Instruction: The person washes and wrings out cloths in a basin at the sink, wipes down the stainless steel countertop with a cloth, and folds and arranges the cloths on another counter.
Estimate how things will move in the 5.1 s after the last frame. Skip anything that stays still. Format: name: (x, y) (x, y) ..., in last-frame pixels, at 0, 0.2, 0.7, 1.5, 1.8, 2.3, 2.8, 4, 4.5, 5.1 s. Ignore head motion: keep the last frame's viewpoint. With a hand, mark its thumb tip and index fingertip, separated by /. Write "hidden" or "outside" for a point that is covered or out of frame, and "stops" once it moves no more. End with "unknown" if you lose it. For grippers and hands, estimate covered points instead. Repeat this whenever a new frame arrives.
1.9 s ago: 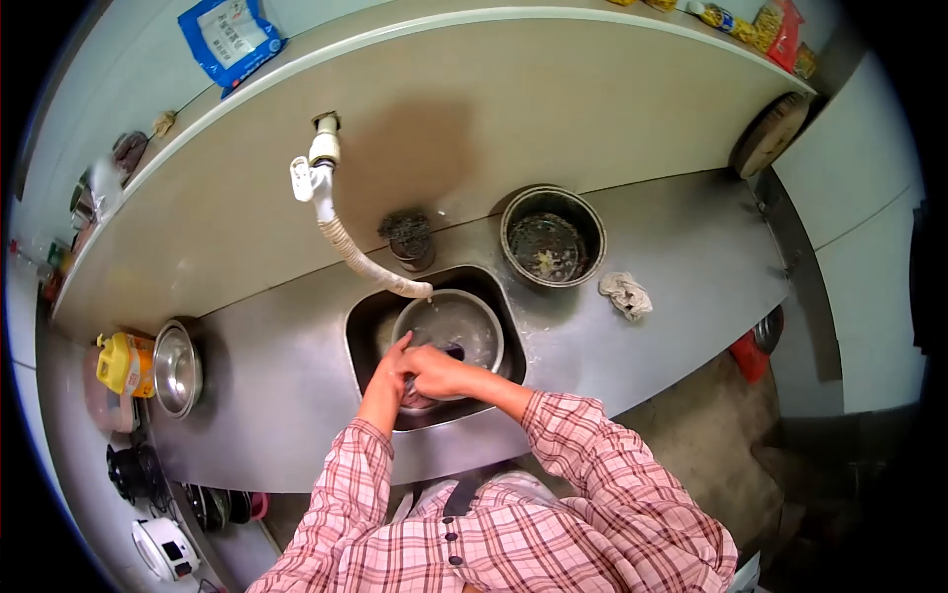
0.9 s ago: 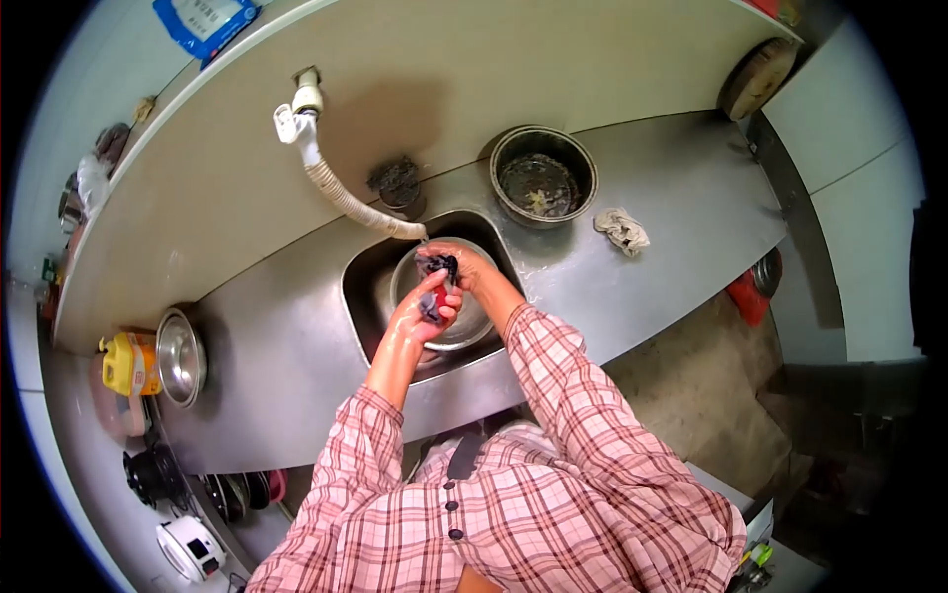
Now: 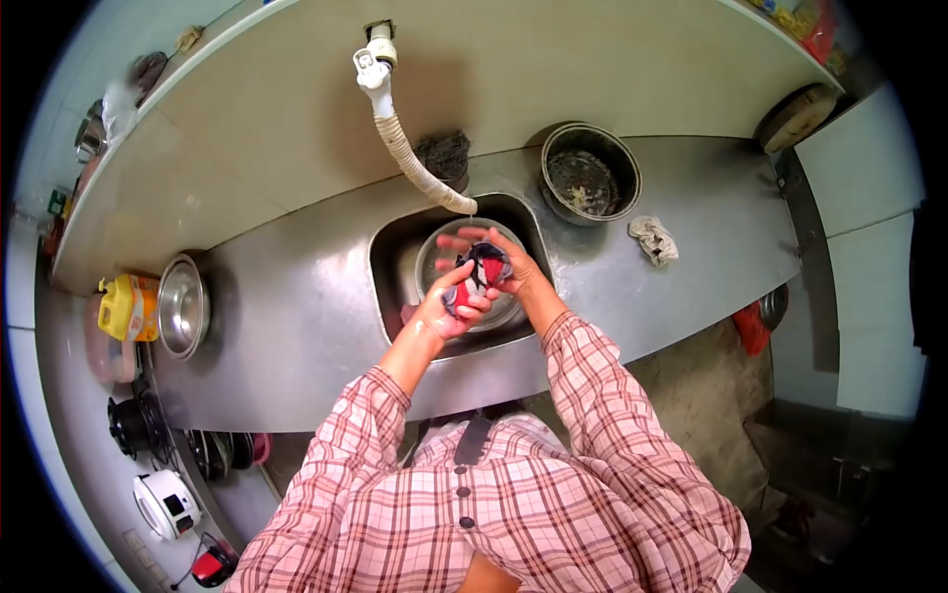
gray and red cloth: (478, 276) (483, 275) (464, 271) (311, 269) (314, 270) (307, 285) stops
off-white cloth: (653, 240) (653, 240) (653, 240) (649, 233) (585, 253) (472, 271) (466, 275) (435, 288) (461, 289) (460, 285)
left hand: (466, 260)/(495, 274) (460, 260)/(493, 262) (484, 283)/(478, 293) (322, 283)/(287, 269) (335, 287)/(306, 267) (435, 316)/(427, 298) (441, 291)/(430, 292) (425, 264)/(448, 276) (435, 267)/(444, 276) (425, 262)/(448, 268)
right hand: (495, 224)/(460, 231) (524, 234)/(498, 243) (454, 247)/(463, 249) (652, 252)/(665, 236) (599, 267)/(603, 257) (501, 267)/(500, 254) (479, 278)/(476, 274) (429, 291)/(433, 278) (472, 255)/(480, 248) (425, 286)/(428, 280)

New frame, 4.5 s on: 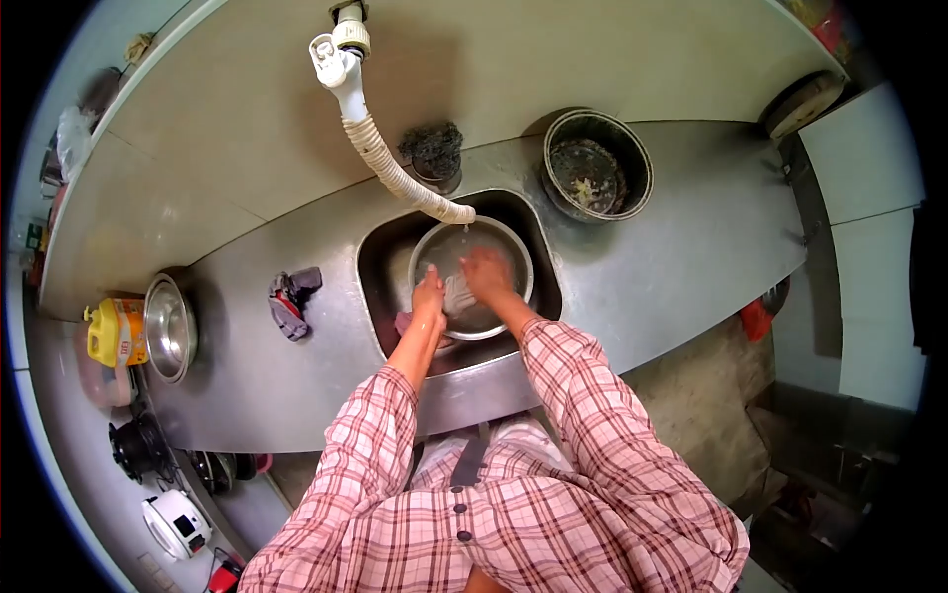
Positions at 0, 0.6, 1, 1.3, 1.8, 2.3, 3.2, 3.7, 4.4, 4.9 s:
off-white cloth: (458, 292) (457, 289) (456, 287) (454, 291) (460, 296) (458, 298) (454, 302) (459, 330) (380, 308) (345, 298)
left hand: (429, 270)/(439, 279) (418, 268)/(443, 273) (433, 264)/(442, 271) (435, 277)/(434, 293) (449, 258)/(470, 280) (476, 286)/(483, 281) (454, 289)/(472, 302) (473, 320)/(467, 329) (462, 290)/(451, 277) (360, 315)/(333, 306)
right hand: (469, 259)/(477, 250) (419, 304)/(422, 296) (468, 266)/(478, 268) (469, 287)/(468, 279) (469, 267)/(459, 268) (466, 260)/(448, 232) (467, 242)/(428, 249) (425, 261)/(425, 270) (441, 241)/(443, 249) (422, 309)/(417, 309)

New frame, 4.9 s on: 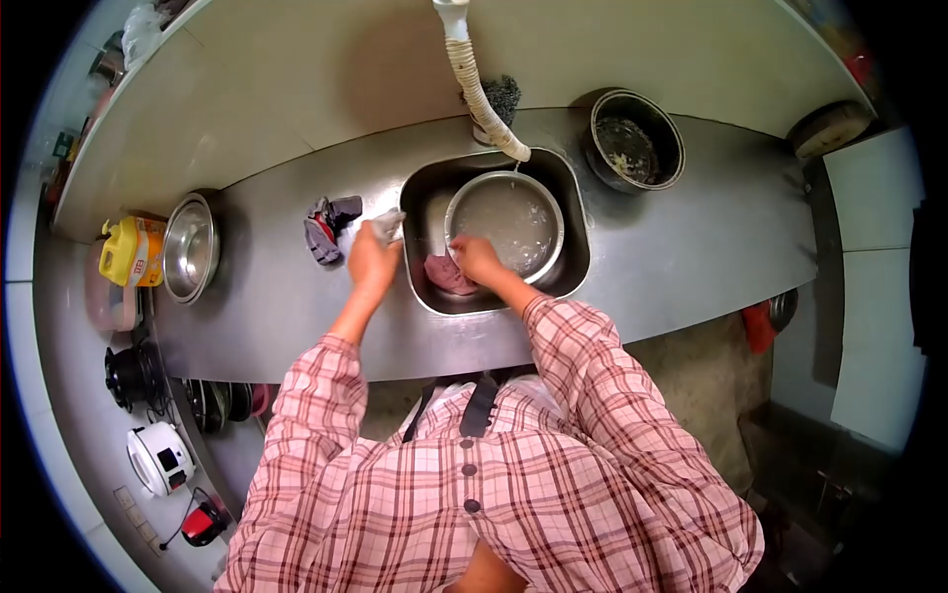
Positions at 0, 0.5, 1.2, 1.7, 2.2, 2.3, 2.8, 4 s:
off-white cloth: (385, 225) (351, 254) stops
pink cloth: (446, 274) (434, 278) (514, 221) (507, 216) (508, 178) (522, 199) (506, 200) (502, 197)
left hand: (400, 240)/(376, 228) (360, 270)/(333, 243) (466, 237)/(463, 236) (477, 219)/(474, 236) (489, 215)/(488, 213) (486, 207)/(495, 211) (462, 216)/(470, 234) (464, 211)/(486, 223)
right hand: (457, 249)/(452, 248) (445, 274)/(442, 273) (532, 223)/(542, 207) (490, 238)/(490, 229) (470, 219)/(482, 203) (497, 203)/(501, 204) (482, 250)/(484, 239) (471, 244)/(476, 230)

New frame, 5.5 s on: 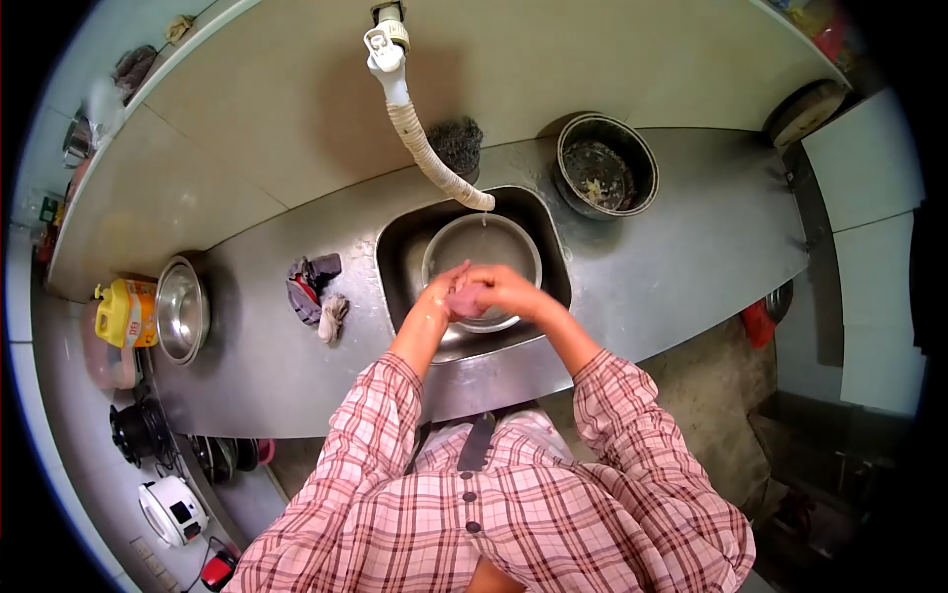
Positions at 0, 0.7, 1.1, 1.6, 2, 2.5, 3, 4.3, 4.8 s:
pink cloth: (465, 299) (486, 274) (481, 276) (484, 287) (487, 298) (474, 292) hidden (656, 315) (629, 256)
left hand: (463, 254)/(485, 269) (472, 259)/(487, 253) (501, 279)/(500, 281) (477, 279)/(471, 284) (482, 300)/(506, 288) (500, 307)/(490, 301) (477, 283)/(465, 283) (546, 306)/(545, 296) (467, 341)/(468, 339)
right hand: (474, 296)/(465, 293) (501, 239)/(469, 244) (460, 262)/(450, 260) (451, 247)/(454, 247) (491, 261)/(455, 243) (448, 265)/(442, 273) (458, 251)/(456, 254) (669, 310)/(669, 300) (621, 277)/(624, 256)

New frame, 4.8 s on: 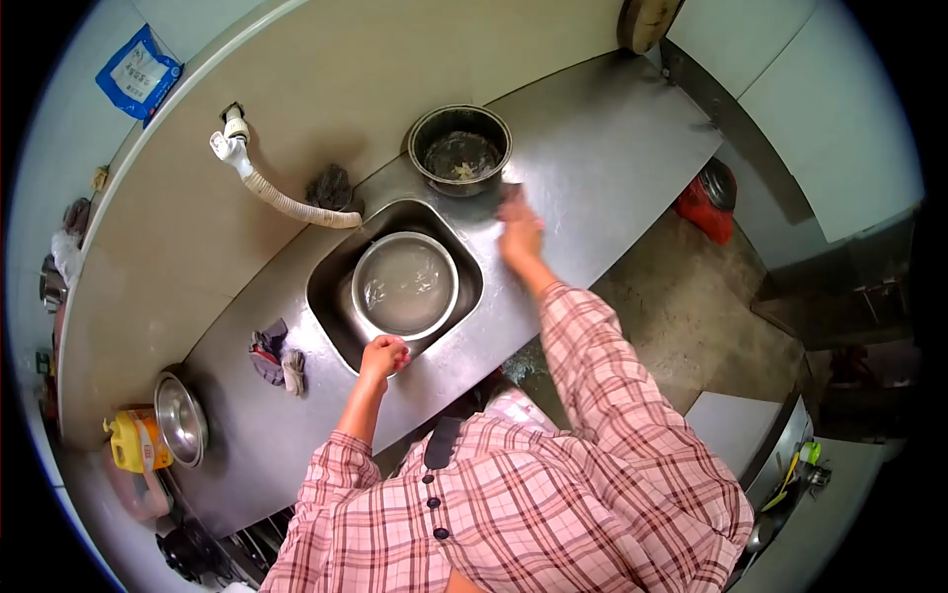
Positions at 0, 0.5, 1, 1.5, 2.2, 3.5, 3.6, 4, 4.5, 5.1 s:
pink cloth: (514, 211) (543, 242) (448, 348) (616, 205) (690, 159) (610, 58) (594, 61) outside outside (613, 10)
dark metal pot with scraps: (459, 150) (459, 150) (459, 150) (459, 150) (459, 150) (459, 150) (459, 150) (459, 150) (453, 160) (495, 199)
left hand: (401, 343)/(402, 342) (390, 344)/(388, 338) (398, 339)/(396, 333) (427, 324)/(426, 321) (533, 271)/(530, 273) (502, 184)/(508, 203) (493, 182)/(497, 204) (476, 176)/(479, 197) (475, 196)/(475, 198) (521, 247)/(521, 246)
right hand: (516, 231)/(510, 212) (567, 231)/(561, 213) (457, 328)/(445, 319) (594, 195)/(600, 187) (683, 153)/(693, 149) (600, 64)/(614, 50) (584, 67)/(592, 51) (639, 5)/outside outside (607, 10)/(604, 4)

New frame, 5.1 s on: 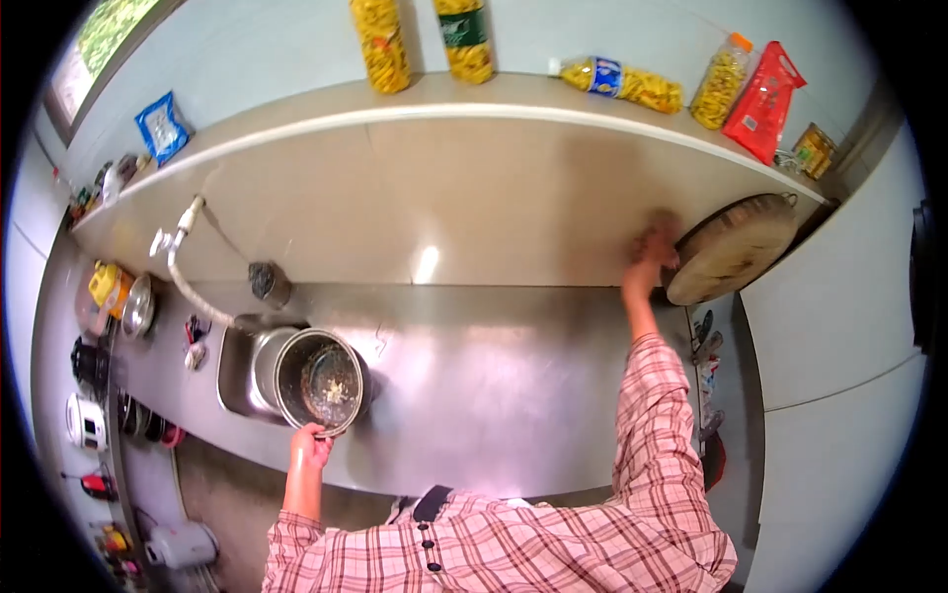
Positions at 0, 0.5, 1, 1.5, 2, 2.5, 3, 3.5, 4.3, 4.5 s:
pink cloth: (655, 245) (496, 243) (538, 319) (364, 330) (339, 330) (334, 292) (293, 333) (345, 352) (341, 422) (301, 423)
dark metal pot with scraps: (320, 382) (302, 406) (259, 396) (232, 388) (218, 392) (228, 394) (236, 391) (267, 355) (353, 316) (353, 316)
left hand: (319, 426)/(324, 425) (308, 449)/(316, 447) (275, 436)/(285, 431) (241, 425)/(248, 422) (226, 429)/(234, 426) (233, 433)/(243, 431) (239, 430)/(244, 431) (259, 391)/(263, 395) (319, 356)/(326, 355) (282, 383)/(285, 377)
right hand: (645, 241)/(650, 230) (473, 241)/(486, 225) (543, 290)/(547, 285) (359, 348)/(359, 326) (354, 322)/(355, 309) (331, 309)/(334, 290) (299, 336)/(293, 331) (332, 366)/(331, 350) (339, 456)/(337, 431) (298, 442)/(293, 421)

